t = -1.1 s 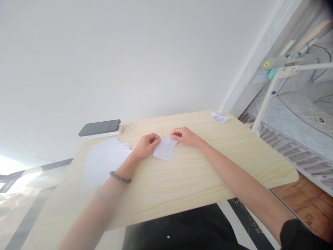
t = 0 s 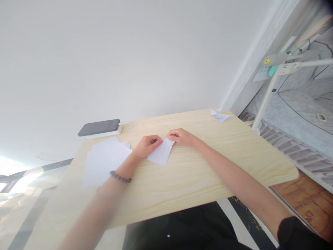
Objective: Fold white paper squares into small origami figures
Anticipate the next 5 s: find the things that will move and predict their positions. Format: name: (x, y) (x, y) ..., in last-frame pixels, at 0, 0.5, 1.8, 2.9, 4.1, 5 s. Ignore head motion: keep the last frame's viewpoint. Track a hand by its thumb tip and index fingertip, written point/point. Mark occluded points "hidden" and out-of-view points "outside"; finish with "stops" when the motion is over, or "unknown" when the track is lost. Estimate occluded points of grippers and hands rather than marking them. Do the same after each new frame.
white folded origami paper: (161, 151) (160, 154) (164, 152) (164, 147) stops

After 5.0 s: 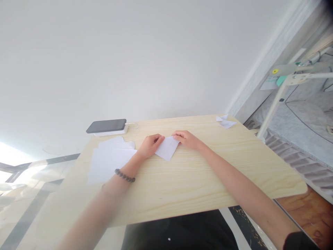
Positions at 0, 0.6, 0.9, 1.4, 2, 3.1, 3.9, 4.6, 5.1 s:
white folded origami paper: (168, 147) (168, 146) (169, 145) (170, 140) (168, 136) stops
left hand: (164, 138)/(163, 145) (162, 140)/(166, 139) (158, 143)/(167, 141) (164, 144)/(167, 142) (162, 143)/(166, 138) (166, 144)/(168, 137) (165, 143)/(166, 140) (165, 143)/(164, 144) (165, 145)/(167, 144)
right hand: (174, 138)/(172, 141) (176, 136)/(174, 138) (177, 135)/(175, 137) (174, 139)/(172, 138) (172, 144)/(171, 143) (174, 141)/(171, 141) (173, 148)/(171, 141) (174, 137)/(173, 141) (174, 138)/(175, 139)

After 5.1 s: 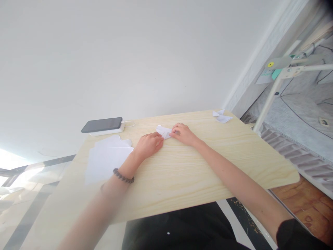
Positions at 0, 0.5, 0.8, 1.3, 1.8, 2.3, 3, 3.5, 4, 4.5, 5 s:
right hand: (171, 134)/(172, 136) (171, 133)/(174, 136) (172, 132)/(175, 135) (171, 132)/(174, 135) (171, 134)/(173, 132) (175, 134)/(171, 129) (178, 133)/(171, 129) (168, 139)/(171, 130) (175, 134)/(171, 128) (170, 138)/(171, 130) (168, 139)/(171, 129)

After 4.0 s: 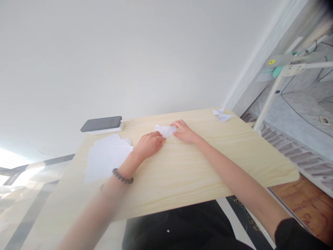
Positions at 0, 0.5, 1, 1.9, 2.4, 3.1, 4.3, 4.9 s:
left hand: (161, 142)/(166, 140) (160, 142)/(165, 141) (161, 142)/(165, 140) (161, 142)/(166, 141) (162, 140)/(159, 129) (163, 141)/(160, 131) (162, 141)/(161, 129) (163, 141)/(163, 129)
right hand: (175, 133)/(171, 126) (170, 136)/(170, 128) (168, 137)/(170, 128) (177, 129)/(172, 125) (169, 139)/(167, 131) stops

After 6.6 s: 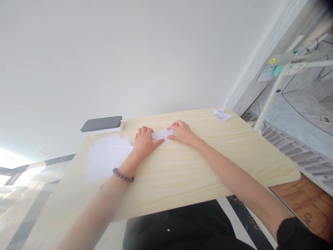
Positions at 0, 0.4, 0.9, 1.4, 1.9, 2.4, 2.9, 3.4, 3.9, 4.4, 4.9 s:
left hand: (163, 140)/(154, 133) (163, 141)/(153, 134) (163, 140)/(153, 132) (160, 139)/(155, 129) (154, 130)/(154, 126) (154, 131)/(152, 125) (153, 130)/(152, 125) (154, 130)/(152, 127) (155, 130)/(155, 129) (155, 131)/(154, 130) (153, 132)/(155, 133)

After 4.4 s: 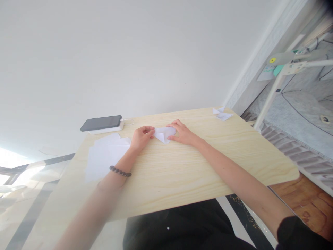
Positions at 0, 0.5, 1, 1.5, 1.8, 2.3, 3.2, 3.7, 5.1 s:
left hand: (155, 131)/(154, 130) (153, 132)/(155, 132) (159, 137)/(159, 132) (158, 135)/(158, 134) (157, 135)/(156, 135) (159, 136)/(160, 133) (155, 141)/(164, 138) (160, 138)/(157, 140) (160, 137)/(159, 127)
right hand: (170, 138)/(166, 127) (168, 140)/(165, 130) (169, 137)/(165, 129) (169, 135)/(169, 133) (171, 134)/(171, 135) (171, 136)/(167, 133) (174, 135)/(167, 137) (170, 137)/(168, 136) (170, 137)/(168, 128)

